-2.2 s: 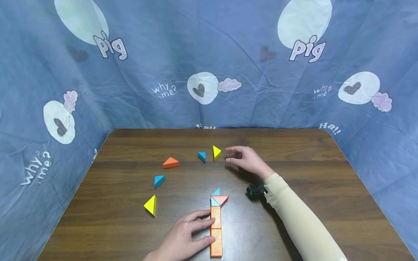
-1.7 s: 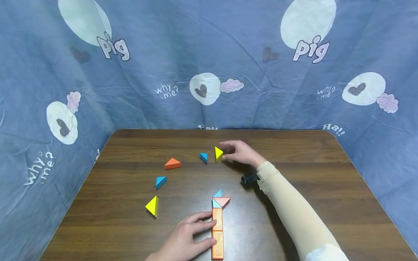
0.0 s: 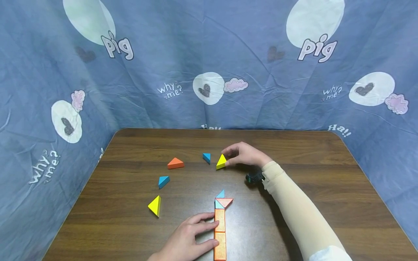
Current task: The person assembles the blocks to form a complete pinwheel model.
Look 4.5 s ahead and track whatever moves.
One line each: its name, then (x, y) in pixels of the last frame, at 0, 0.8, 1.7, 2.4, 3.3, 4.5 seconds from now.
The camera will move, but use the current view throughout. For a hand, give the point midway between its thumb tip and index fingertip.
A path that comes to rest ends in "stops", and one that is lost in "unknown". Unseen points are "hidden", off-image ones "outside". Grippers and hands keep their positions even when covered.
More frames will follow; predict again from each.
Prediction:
yellow triangular block: (221, 162) (218, 177) (216, 184) (216, 185) (217, 187) (218, 189)
right hand: (217, 159) (213, 174) (210, 180) stops

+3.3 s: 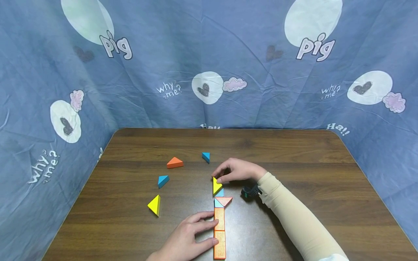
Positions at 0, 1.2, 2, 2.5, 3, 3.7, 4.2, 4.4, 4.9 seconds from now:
right hand: (209, 179) (210, 181) (218, 176) (224, 192) (225, 214) (216, 229) stops

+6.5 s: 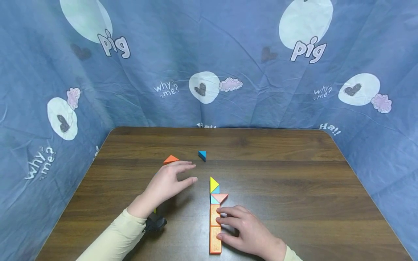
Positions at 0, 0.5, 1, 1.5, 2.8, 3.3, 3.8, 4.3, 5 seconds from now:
small blue triangular block: (202, 154) (202, 154) (203, 154) (203, 154) (204, 155) (201, 155) (200, 163) (200, 176) (202, 186)
left hand: (191, 171) (196, 155) (197, 153) (198, 154) (195, 155) (192, 156) (191, 164) (190, 177) (193, 187)

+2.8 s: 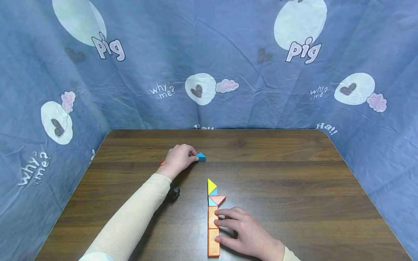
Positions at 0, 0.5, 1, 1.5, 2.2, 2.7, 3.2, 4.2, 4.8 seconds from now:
small blue triangular block: (201, 157) (198, 157) (197, 165) (197, 178) (199, 188) (202, 190) stops
left hand: (192, 157) (189, 157) (188, 166) (187, 179) (191, 189) (193, 190) (193, 189) (196, 189) (197, 188)

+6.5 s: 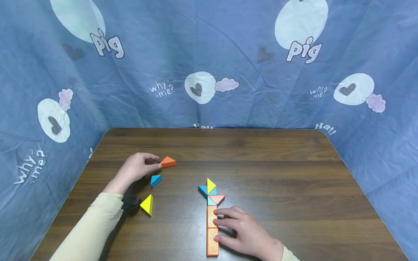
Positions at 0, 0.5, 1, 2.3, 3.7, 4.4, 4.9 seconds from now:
orange triangular block: (168, 162) (168, 162) (168, 161) (176, 167) (192, 189) (195, 191) (197, 192)
left hand: (155, 162) (157, 165) (157, 165) (165, 172) (181, 194) (183, 196) (185, 197)

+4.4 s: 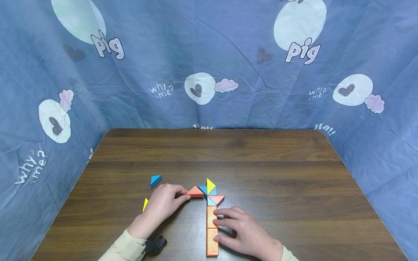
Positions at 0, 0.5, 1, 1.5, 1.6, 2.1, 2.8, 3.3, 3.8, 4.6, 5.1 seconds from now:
small blue triangular block: (155, 181) (155, 181) (155, 181) (155, 181) (155, 181) (155, 181) (155, 181) (155, 181) (155, 180) (155, 178) (166, 178)
left hand: (183, 196) (184, 197) (185, 197) (186, 197) (186, 197) (187, 195) (165, 180) (147, 175) (148, 179) (148, 178) (158, 179)

